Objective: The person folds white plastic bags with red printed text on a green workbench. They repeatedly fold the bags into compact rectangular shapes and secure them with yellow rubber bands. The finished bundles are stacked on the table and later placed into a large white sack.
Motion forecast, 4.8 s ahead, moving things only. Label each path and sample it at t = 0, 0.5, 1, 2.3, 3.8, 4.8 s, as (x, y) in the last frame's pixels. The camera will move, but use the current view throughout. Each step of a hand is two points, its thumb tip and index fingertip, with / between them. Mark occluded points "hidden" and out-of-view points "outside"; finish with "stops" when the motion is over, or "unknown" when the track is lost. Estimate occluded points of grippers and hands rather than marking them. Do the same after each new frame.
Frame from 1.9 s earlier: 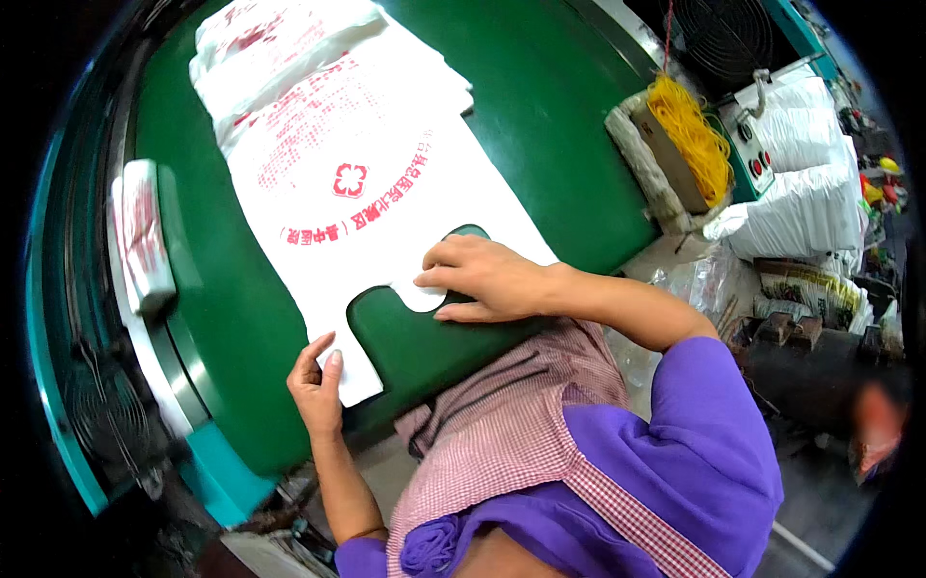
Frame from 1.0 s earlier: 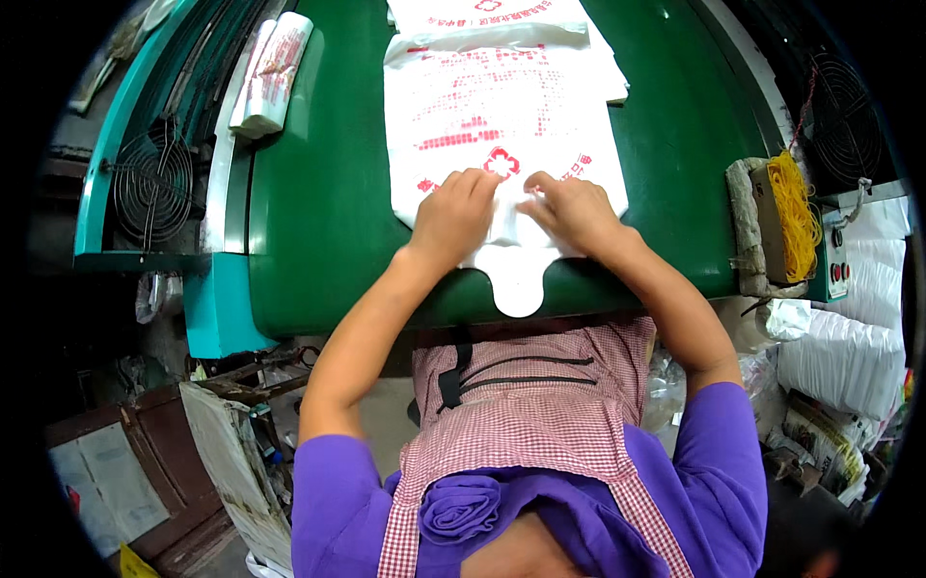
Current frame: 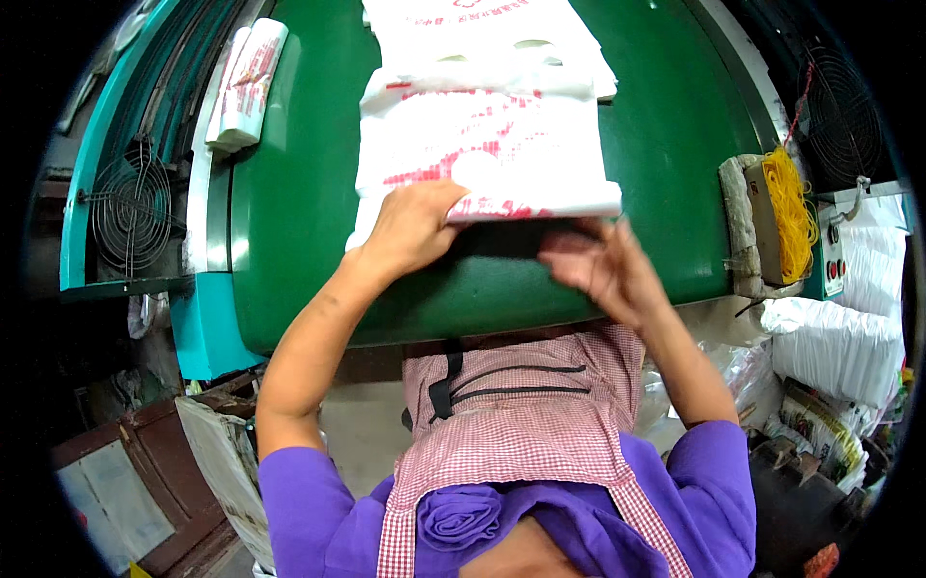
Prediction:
white plastic bag stack with red print: (485, 156) (492, 216) (496, 271) (508, 251) (276, 85) (276, 85)
white plastic bag stack with red print: (477, 26) (477, 26) (477, 26) (477, 26) (496, 137) (500, 157)
left hand: (442, 226)/(465, 198) (446, 232)/(467, 214) (418, 260)/(426, 239) (477, 263)/(479, 201) (490, 297)/(506, 262) (496, 270)/(523, 255)
right hand: (609, 223)/(566, 215) (595, 236)/(557, 231) (571, 262)/(587, 253) (712, 227)/(684, 241) (604, 316)/(587, 229) (551, 212)/(546, 186)

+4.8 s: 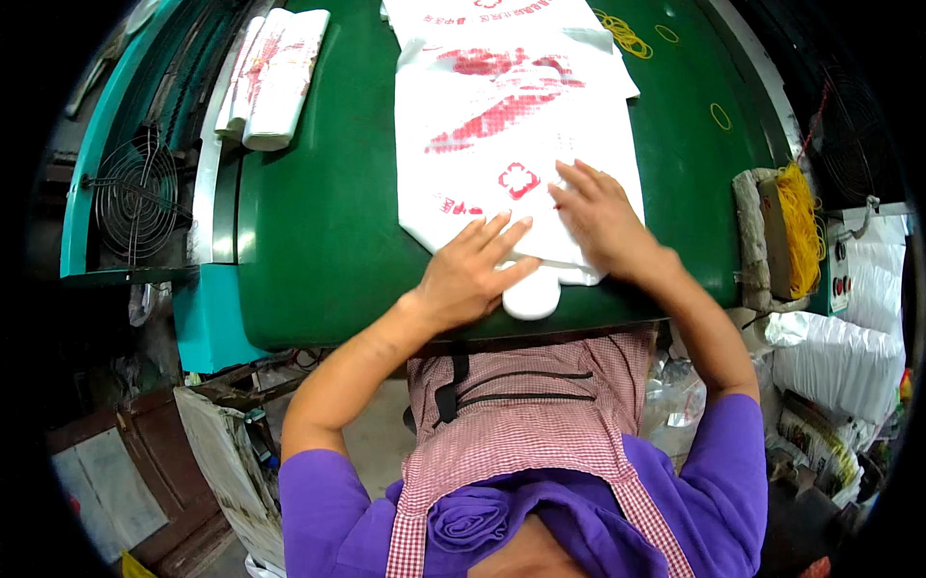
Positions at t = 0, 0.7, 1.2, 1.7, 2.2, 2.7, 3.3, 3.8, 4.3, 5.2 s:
white plastic bag stack with red print: (514, 159) (507, 148) (499, 227) (521, 245) (522, 272) (570, 201) (467, 183) (311, 63) (310, 97) (310, 97)
white plastic bag stack with red print: (499, 14) (499, 14) (499, 14) (499, 14) (499, 14) (499, 14) (499, 14) (489, 13) (571, 180) (534, 185)
yellow rubber band: (721, 116) (721, 116) (721, 116) (721, 116) (706, 115) (650, 127) (447, 200) hidden hidden hidden
left hand: (505, 273)/(533, 258) (479, 217)/(497, 196) (456, 262)/(483, 244) (449, 279)/(478, 245) (514, 289)/(510, 247) (502, 229)/(531, 192) (448, 217)/(434, 156) (331, 95)/(320, 66) (476, 236)/(492, 206) (407, 347)/(436, 325)
right hand: (562, 215)/(558, 189) (618, 257)/(587, 240) (612, 250)/(572, 243) (597, 300)/(599, 259) (699, 109)/(707, 110) (637, 177)/(623, 135) (465, 302)/(487, 154) (528, 66)/(531, 57) (625, 323)/(602, 291) (630, 344)/(628, 312)

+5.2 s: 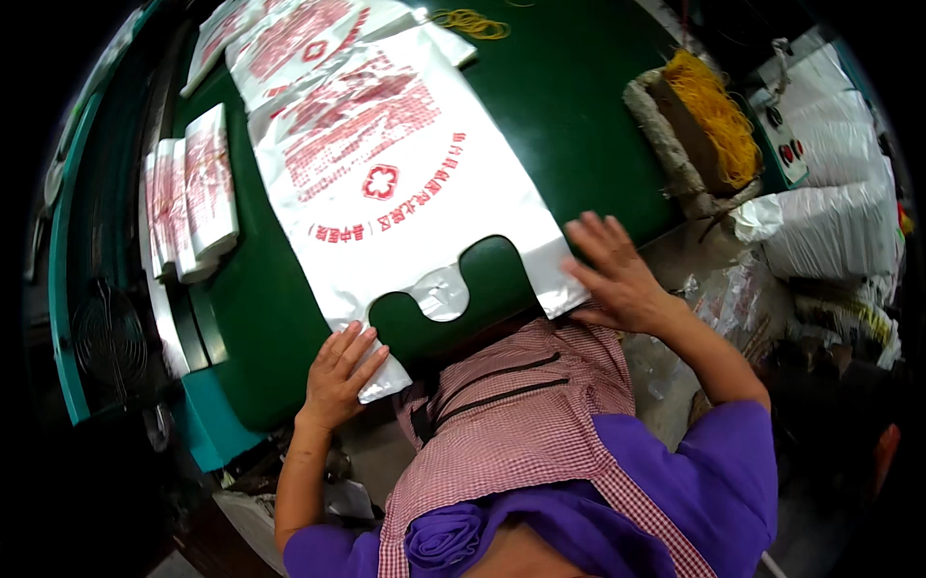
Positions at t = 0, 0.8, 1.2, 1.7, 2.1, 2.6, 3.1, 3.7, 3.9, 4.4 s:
white plastic bag stack with red print: (391, 181) (363, 181) (351, 179) (361, 186) (367, 257) (391, 268) (414, 242) (360, 147) (350, 177) (261, 223)
left hand: (370, 379)/(383, 349) (417, 326)/(441, 284) (372, 205)/(365, 183) (368, 283)/(384, 242) (350, 298)/(364, 274) (397, 329)/(413, 289) (414, 269)/(401, 222) (354, 199)/(355, 159) (341, 213)/(360, 164) (280, 206)/(272, 191)
right hand: (584, 295)/(558, 264) (440, 243)/(429, 220) (428, 251)/(403, 187) (499, 178)/(471, 175) (496, 230)/(454, 239) (507, 301)/(480, 248) (499, 60)/(501, 45) (407, 137)/(396, 117) (456, 105)/(433, 108) (349, 216)/(340, 166)

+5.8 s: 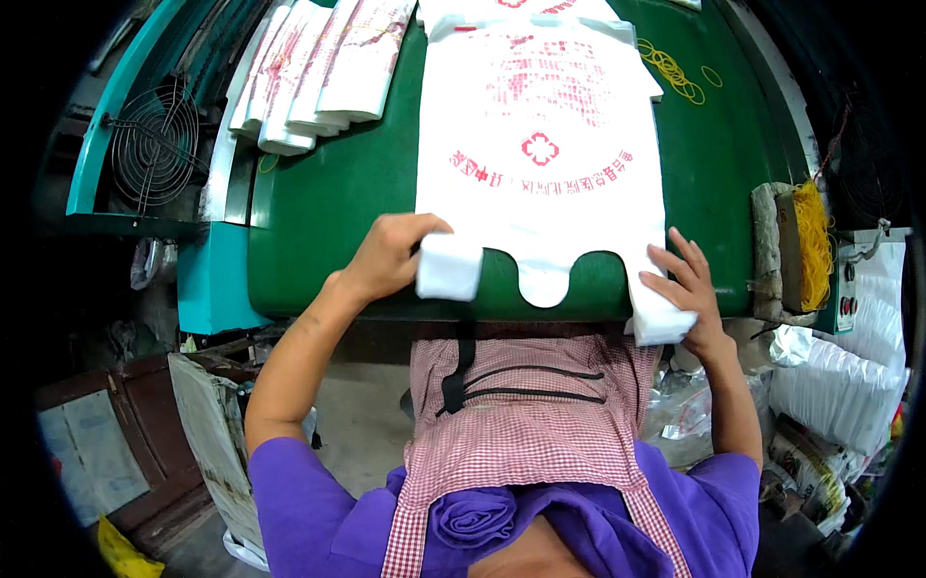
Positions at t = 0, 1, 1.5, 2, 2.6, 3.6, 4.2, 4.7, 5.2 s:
white plastic bag stack with red print: (538, 152) (532, 145) (543, 210) (534, 207) (549, 217) (563, 203) (419, 70) (369, 32) (381, 43)
white plastic bag stack with red print: (514, 7) (514, 7) (514, 7) (514, 7) (514, 7) (514, 7) (514, 7) (504, 28) (534, 172)
left hand: (444, 247)/(453, 234) (523, 203)/(536, 155) (475, 264)/(500, 255) (498, 215)/(510, 202) (494, 194)/(492, 170) (534, 207)/(562, 163) (446, 93)/(438, 58) (407, 65)/(404, 49) (410, 334)/(445, 286)
right hand: (654, 306)/(644, 277) (560, 241)/(569, 174) (647, 210)/(623, 185) (634, 236)/(590, 228) (610, 206)/(617, 199) (709, 151)/(679, 102) (445, 69)/(456, 46) (526, 108)/(535, 95) (637, 328)/(621, 278)

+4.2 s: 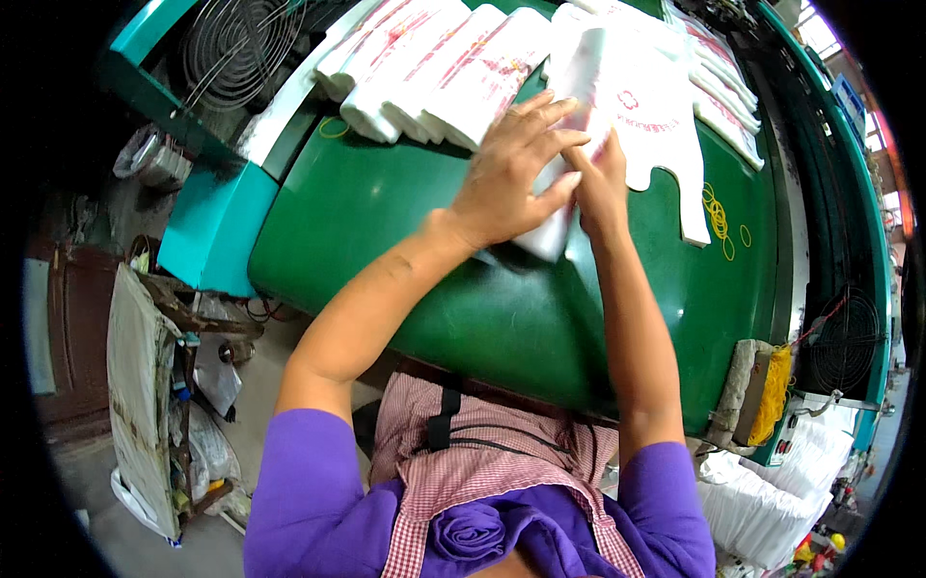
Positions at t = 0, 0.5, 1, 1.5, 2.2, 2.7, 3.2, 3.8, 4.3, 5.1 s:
white plastic bag stack with red print: (567, 144) (505, 60) (508, 73) stops
white plastic bag stack with red print: (639, 101) (617, 127) (593, 273) (601, 264) (600, 249) (613, 251) (572, 308) (580, 335) (575, 316) (298, 300)
yellow rubber band: (334, 127) (334, 127) (334, 127) (334, 127) (334, 127) (334, 127) (334, 127) (334, 127) (334, 127) (349, 201)
left hand: (569, 176)/(584, 142) (513, 108)/(516, 91) (409, 370)/(468, 340) (554, 303)/(556, 290) (581, 270)/(582, 247) (539, 292)/(568, 285) (528, 312)/(559, 310) (488, 351)/(532, 324) (566, 333)/(581, 286) (289, 329)/(290, 296)
right hand: (567, 146)/(579, 125) (600, 208)/(611, 199) (609, 426)/(617, 384) (621, 357)/(621, 334) (594, 335)/(619, 288) (670, 352)/(641, 325) (633, 356)/(609, 336) (606, 406)/(611, 360) (648, 294)/(645, 283) (352, 184)/(346, 177)

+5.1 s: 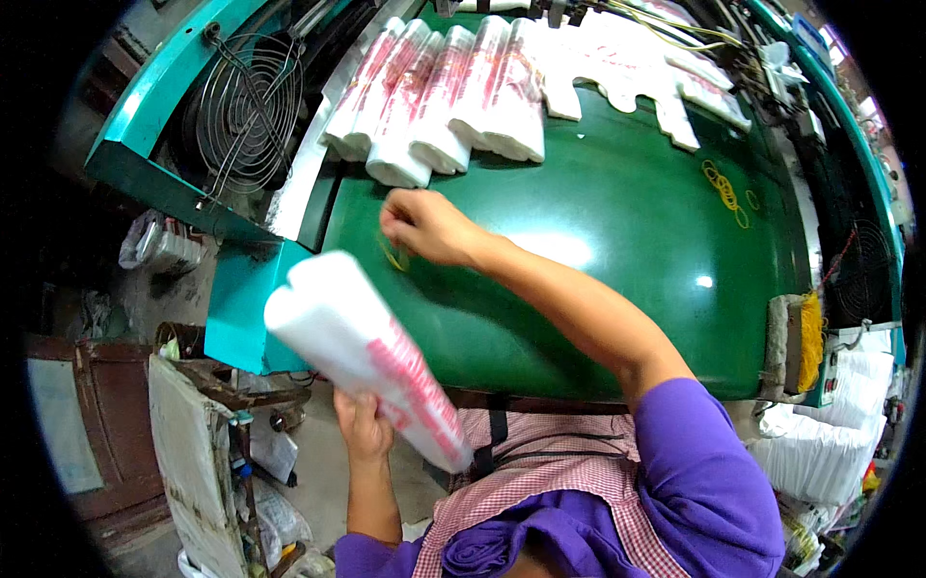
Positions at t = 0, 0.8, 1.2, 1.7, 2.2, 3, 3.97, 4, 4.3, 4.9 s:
white plastic bag stack with red print: (373, 361) (639, 277) (598, 107) (539, 56) (606, 92) stops
white plastic bag stack with red print: (615, 61) (615, 61) (615, 61) (618, 88) (649, 244) (651, 230) (643, 223) (644, 221) (638, 302) (646, 299)
left hand: (364, 389)/(355, 357) (549, 239)/(534, 215) (585, 153)/(594, 116) (525, 110)/(527, 94) (522, 400)/(563, 340) (609, 300)/(636, 279) (599, 278)/(624, 258) (598, 273)/(625, 255) (570, 335)/(595, 323) (582, 314)/(606, 295)
right hand: (396, 238)/(387, 231) (669, 322)/(659, 276) (567, 106)/(569, 88) (629, 140)/(628, 142) (682, 393)/(682, 334) (640, 294)/(643, 279) (674, 342)/(669, 313) (677, 336)/(662, 315) (693, 312)/(689, 273) (672, 344)/(662, 316)

